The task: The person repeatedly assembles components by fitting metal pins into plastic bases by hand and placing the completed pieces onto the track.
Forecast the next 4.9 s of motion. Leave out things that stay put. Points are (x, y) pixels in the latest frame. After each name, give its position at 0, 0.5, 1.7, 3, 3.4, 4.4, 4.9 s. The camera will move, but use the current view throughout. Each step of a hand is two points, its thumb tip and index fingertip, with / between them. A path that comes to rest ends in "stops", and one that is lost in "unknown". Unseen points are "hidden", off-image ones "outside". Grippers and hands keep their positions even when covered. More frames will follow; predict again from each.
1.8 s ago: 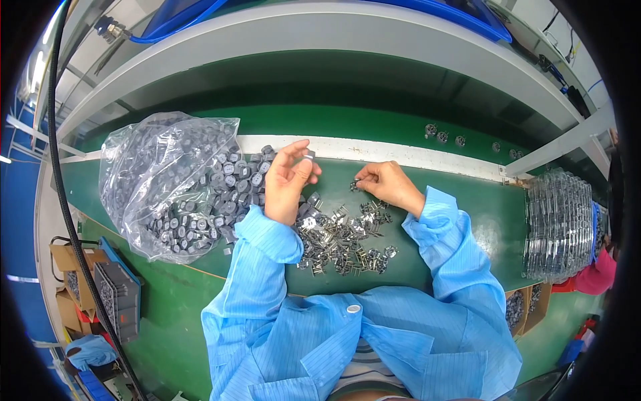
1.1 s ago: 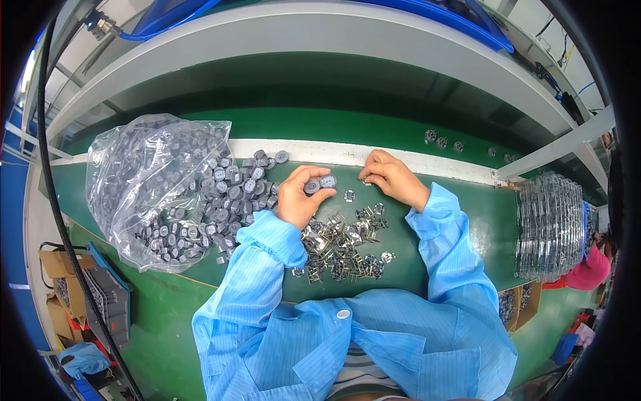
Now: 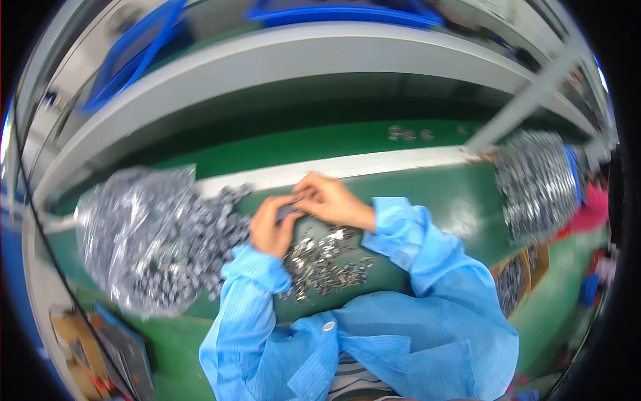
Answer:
gray round plastic base: (296, 204) hidden (379, 144) stops
gray round plastic base: (284, 212) hidden (284, 210) (354, 147) stops
gray round plastic base: hidden hidden hidden hidden hidden (280, 204) (276, 219)
left hand: (297, 214)/(290, 198) (272, 207)/(268, 196) (298, 216)/(290, 198) (247, 214)/(241, 197) (250, 203)/(246, 190) (284, 202)/(288, 197) (285, 201)/(290, 214)
right hand: (298, 205)/(298, 195) (316, 169)/(319, 163) (299, 201)/(302, 197) (305, 241)/(300, 236) (310, 217)/(305, 215) (299, 205)/(300, 202) (297, 213)/(300, 206)

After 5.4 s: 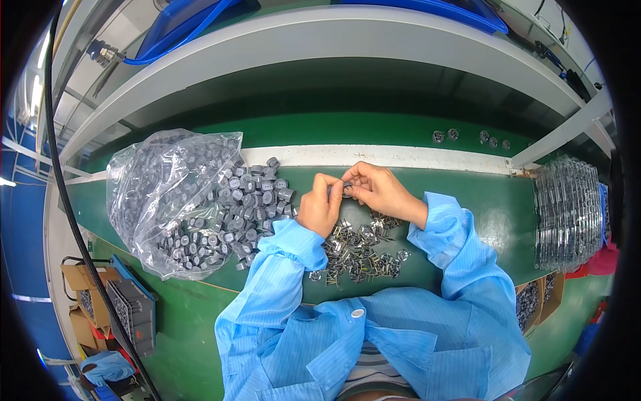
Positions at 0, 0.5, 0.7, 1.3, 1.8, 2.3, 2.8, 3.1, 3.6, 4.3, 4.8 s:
gray round plastic base: (346, 187) (433, 153) (462, 141) stops
gray round plastic base: hidden hidden (302, 170) (320, 179) (333, 188) (335, 190) (335, 191) (340, 189) (378, 166) (431, 133) (431, 133)
metal pin plate: hidden hidden hidden (344, 186) (338, 187) (337, 189) (336, 190) (341, 186) (378, 164) (431, 132) (431, 132)
gray round plastic base: hidden hidden hidden hidden hidden hidden hidden hidden hidden (314, 172) (335, 188)
left hand: (340, 182)/(335, 186) (296, 167)/(299, 150) (309, 171)/(305, 148) (332, 184)/(326, 162) (348, 195)/(340, 174) (343, 196)/(341, 178) (343, 197)/(340, 180) (345, 194)/(335, 172) (285, 178)/(277, 162) (320, 178)/(316, 160) (338, 198)/(340, 179)
right hand: (347, 188)/(347, 183) (386, 150)/(388, 147) (347, 230)/(349, 221) (354, 187)/(360, 182) (348, 182)/(354, 179) (349, 185)/(357, 182) (349, 188)/(357, 185) (352, 182)/(352, 177) (403, 151)/(402, 143) (356, 177)/(357, 173) (362, 176)/(366, 179)

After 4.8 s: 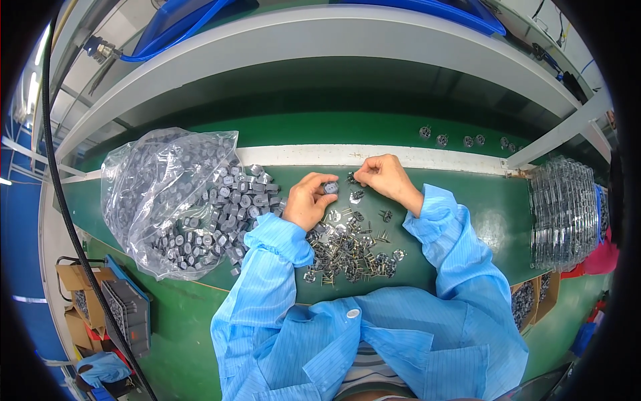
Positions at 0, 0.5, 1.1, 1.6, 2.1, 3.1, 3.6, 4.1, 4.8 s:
gray round plastic base: (330, 187) (333, 185) (335, 190) (336, 189) (334, 190) (444, 133) stops
metal pin plate: (353, 177) (357, 182) (336, 189) (337, 189) (334, 189) (444, 132) stops
left hand: (334, 198)/(336, 179) (334, 195)/(331, 176) (341, 199)/(337, 178) (340, 198)/(338, 180) (342, 199)/(338, 180) (286, 181)/(286, 164) (302, 172)/(297, 153) (305, 172)/(301, 156) (313, 178)/(307, 160)
right hand: (357, 176)/(362, 178) (355, 173)/(355, 171) (343, 184)/(348, 182) (345, 188)/(353, 183) (344, 189)/(352, 185) (362, 196)/(357, 183) (347, 188)/(350, 179) (456, 138)/(455, 136) (469, 142)/(465, 139)

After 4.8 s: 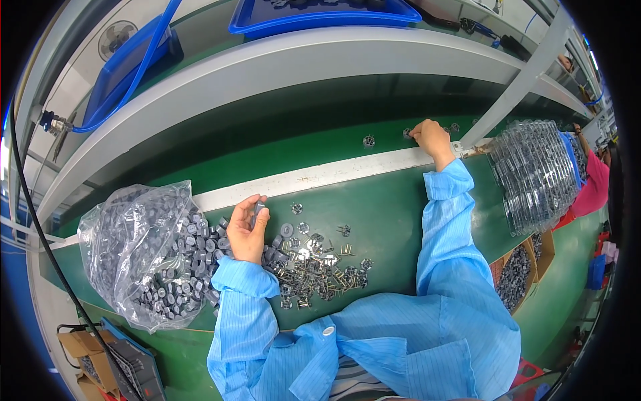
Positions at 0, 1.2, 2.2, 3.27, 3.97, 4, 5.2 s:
gray round plastic base: (258, 208) (262, 214) (265, 230) (267, 228) (353, 151) stops
metal pin plate: hidden (276, 217) (267, 229) (268, 227) (353, 150) stops
gray round plastic base: hidden hidden hidden hidden (240, 215) (244, 214) (266, 227)
metal pin plate: hidden (304, 228) (304, 228) (304, 228) (304, 228) (304, 228) (283, 219)
left hand: (267, 211)/(258, 195) (278, 209)/(284, 206) (283, 211)/(283, 216) (287, 212)/(282, 221) (263, 208)/(256, 192) (267, 209)/(260, 193) (295, 223)/(288, 205)
right hand: (418, 135)/(413, 134) (297, 205)/(296, 202) (294, 226)/(296, 217) (293, 221)/(295, 214) (314, 212)/(306, 205) (312, 220)/(304, 213) (297, 213)/(300, 207)

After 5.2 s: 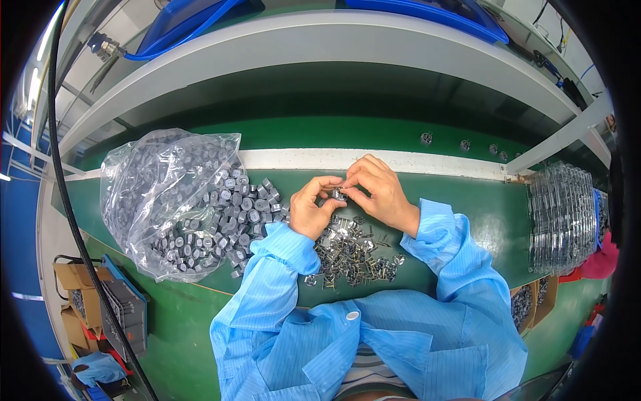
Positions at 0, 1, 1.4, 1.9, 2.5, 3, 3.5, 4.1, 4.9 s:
gray round plastic base: (338, 194) (401, 154) (426, 138) stops
metal pin plate: (340, 192) (393, 158) (426, 137) stops
gray round plastic base: hidden (326, 204) (322, 182) (336, 189) (351, 184) (392, 165) (443, 142) stops
metal pin plate: hidden hidden hidden (347, 191) (351, 182) (397, 161) (443, 141) stops
gray round plastic base: hidden hidden hidden hidden hidden hidden (300, 170) (331, 187) (343, 195)
left hand: (340, 201)/(338, 180) (329, 211)/(328, 195) (324, 193)/(326, 175) (335, 200)/(338, 179) (336, 196)/(330, 177) (300, 185)/(304, 175) (302, 172)/(303, 157) (336, 192)/(329, 177) (342, 198)/(343, 182)
right hand: (348, 191)/(353, 186) (408, 132)/(408, 129) (338, 218)/(340, 212) (348, 186)/(354, 182) (359, 176)/(359, 169) (383, 155)/(384, 150) (351, 192)/(354, 187) (351, 180)/(351, 177) (344, 190)/(343, 187)

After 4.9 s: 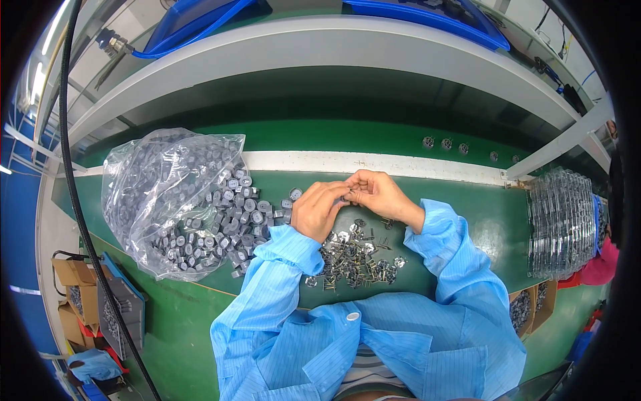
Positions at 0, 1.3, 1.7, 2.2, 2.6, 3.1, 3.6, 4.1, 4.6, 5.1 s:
gray round plastic base: (347, 195) (418, 143) stops
metal pin plate: (349, 193) (418, 142) stops
gray round plastic base: hidden (321, 178) (321, 178) (337, 189) (339, 195) (341, 197) (399, 143) (417, 144) stops
metal pin plate: hidden (351, 228) (350, 193) (344, 194) (341, 194) (342, 196) (399, 142) (417, 143) stops
gray round plastic base: (295, 194) (295, 194) (295, 194) (295, 194) (295, 194) (295, 194) (302, 192) (308, 189) (313, 187) (322, 184)
metal pin plate: (387, 223) (387, 223) (387, 223) (387, 223) (387, 223) (387, 223) (387, 223) (365, 208) (342, 193) (346, 189)
left hand: (344, 200)/(344, 184) (324, 183)/(320, 172) (317, 179)/(319, 178) (331, 190)/(337, 176) (336, 201)/(343, 181) (337, 201)/(347, 185) (305, 200)/(295, 182) (309, 193)/(315, 179) (315, 194)/(312, 178) (327, 191)/(323, 173)
right hand: (345, 193)/(344, 189) (357, 222)/(354, 218) (355, 194)/(355, 187) (346, 191)/(348, 189) (348, 190)/(350, 187) (349, 191)/(351, 188) (402, 142)/(403, 138) (381, 223)/(372, 206) (349, 202)/(351, 196) (353, 193)/(353, 187)

